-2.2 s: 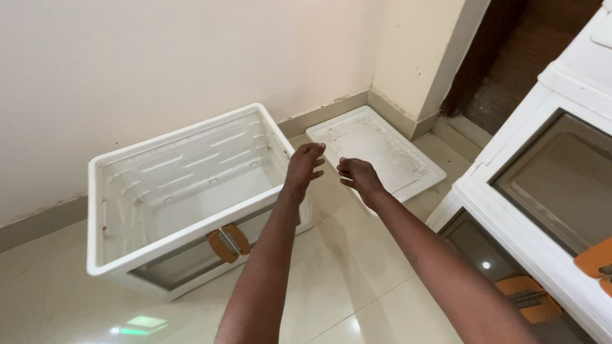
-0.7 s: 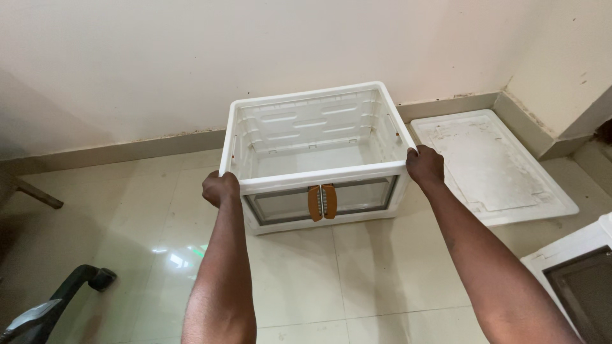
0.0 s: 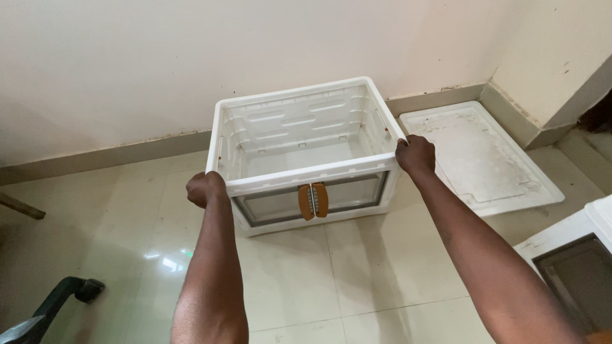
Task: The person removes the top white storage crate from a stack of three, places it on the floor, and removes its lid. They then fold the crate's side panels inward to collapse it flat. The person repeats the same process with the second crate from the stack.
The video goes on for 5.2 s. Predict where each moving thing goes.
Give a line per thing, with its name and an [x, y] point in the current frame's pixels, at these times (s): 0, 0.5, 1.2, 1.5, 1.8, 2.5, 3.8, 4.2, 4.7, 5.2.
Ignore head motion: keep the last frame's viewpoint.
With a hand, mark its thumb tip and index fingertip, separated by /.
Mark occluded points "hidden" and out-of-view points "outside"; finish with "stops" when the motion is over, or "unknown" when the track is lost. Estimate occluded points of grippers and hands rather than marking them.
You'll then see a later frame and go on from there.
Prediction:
left hand: [211, 179]/[211, 175] [207, 169]/[204, 163] [200, 161]/[208, 164] [201, 165]/[206, 165] [200, 165]/[206, 163] [199, 166]/[202, 163] [209, 158]/[211, 163] stops
right hand: [400, 140]/[403, 146] [399, 133]/[402, 135] [402, 134]/[400, 131] stops

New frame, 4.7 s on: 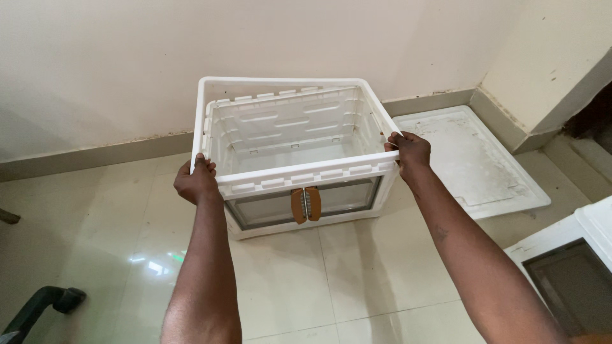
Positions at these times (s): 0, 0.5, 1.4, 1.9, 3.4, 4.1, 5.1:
white rectangular crate rim: [294, 123] [294, 125] [296, 125] [296, 115] [471, 101] [476, 153] [463, 167]
left hand: [199, 156]/[200, 159] [200, 156]/[200, 160] [201, 158]/[204, 163] [200, 154]/[202, 159] [449, 153]/[437, 136] [446, 193]/[433, 175] [439, 196]/[426, 191]
right hand: [395, 135]/[393, 133] [397, 136]/[394, 131] [400, 133]/[395, 133] [405, 130]/[402, 130] [508, 195]/[512, 194] [486, 226]/[493, 231] [468, 229]/[476, 233]

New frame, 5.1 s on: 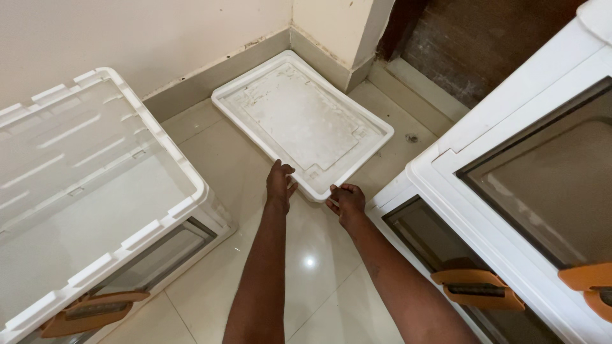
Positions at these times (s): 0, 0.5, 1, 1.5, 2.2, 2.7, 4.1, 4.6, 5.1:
white folding crate with orange door handles: [91, 225] [91, 225] [91, 225] [91, 225] [91, 225] [91, 225] [91, 225] [72, 224] [69, 216]
left hand: [290, 167]/[279, 162] [284, 167]/[275, 163] [288, 169]/[286, 170] [279, 169]/[281, 169] [287, 169]/[289, 168] [289, 171]/[283, 166] outside outside outside
right hand: [331, 188]/[340, 187] [325, 190]/[335, 188] [326, 192]/[326, 193] [325, 191]/[330, 191] [329, 184]/[330, 181] [329, 187]/[336, 181] [189, 158]/[201, 153] [194, 164]/[193, 144] [192, 163]/[191, 142]

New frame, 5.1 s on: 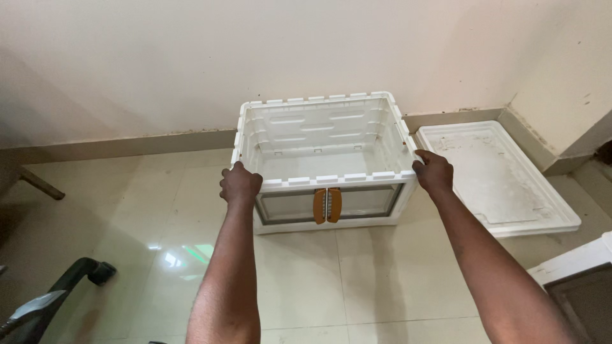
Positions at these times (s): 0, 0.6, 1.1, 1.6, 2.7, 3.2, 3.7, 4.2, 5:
left hand: [252, 180]/[241, 169] [246, 184]/[240, 183] [241, 184]/[241, 173] [233, 186]/[237, 173] [242, 182]/[238, 170] [238, 184]/[241, 168] stops
right hand: [414, 165]/[418, 154] [420, 169]/[422, 159] [418, 172]/[425, 161] [421, 172]/[428, 155] [410, 168]/[422, 150] [427, 170]/[426, 149] [429, 172]/[422, 153] [406, 180]/[419, 161] [404, 178]/[409, 172]

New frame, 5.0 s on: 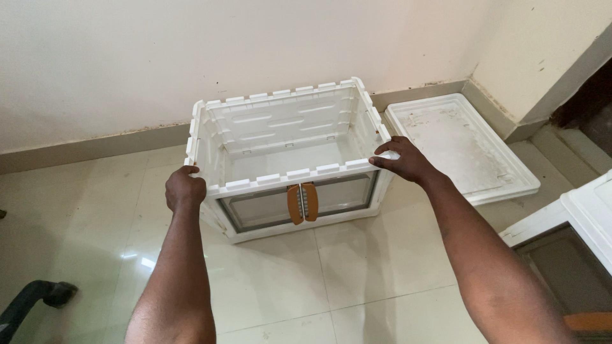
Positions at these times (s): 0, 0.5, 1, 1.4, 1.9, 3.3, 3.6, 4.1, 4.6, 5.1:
white folding crate with orange door handles: [291, 163] [290, 162] [290, 162] [290, 163] [291, 165] [302, 167] [304, 171] [298, 181] [297, 180] [296, 185]
left hand: [194, 186]/[196, 170] [194, 185]/[195, 170] [192, 186]/[194, 171] [193, 185]/[194, 170] [196, 182]/[197, 167] [198, 172]/[196, 163] [203, 173]/[202, 163] [205, 178]/[203, 165] [204, 180]/[201, 168] [201, 182]/[199, 170]
right hand: [372, 163]/[377, 155] [369, 158]/[379, 150] [380, 152]/[385, 143] [384, 153]/[386, 143] [384, 151]/[384, 147] [313, 129]/[318, 96] [321, 148]/[324, 115] [332, 185]/[324, 155] [331, 192]/[325, 166] [341, 210]/[325, 185]

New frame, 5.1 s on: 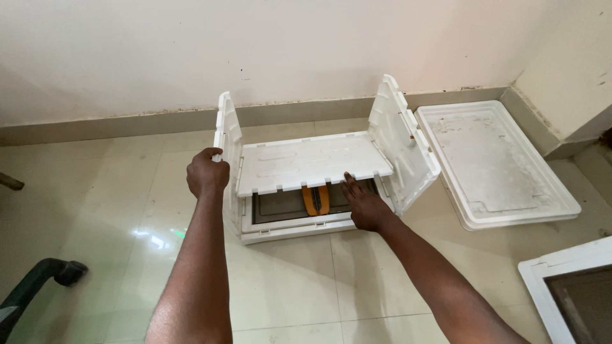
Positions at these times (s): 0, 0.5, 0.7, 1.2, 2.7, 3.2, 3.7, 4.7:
left hand: [221, 164]/[219, 152] [216, 164]/[214, 152] [216, 165]/[213, 152] [215, 170]/[205, 158] [213, 176]/[208, 170] [212, 179]/[208, 173] [210, 181]/[205, 174] [242, 175]/[227, 168]
right hand: [360, 207]/[344, 180] [362, 214]/[353, 188] [365, 204]/[354, 182] [395, 155]/[396, 132] [358, 177]/[366, 162] [329, 197]/[342, 186] [329, 210]/[333, 199] [254, 206]/[257, 183]

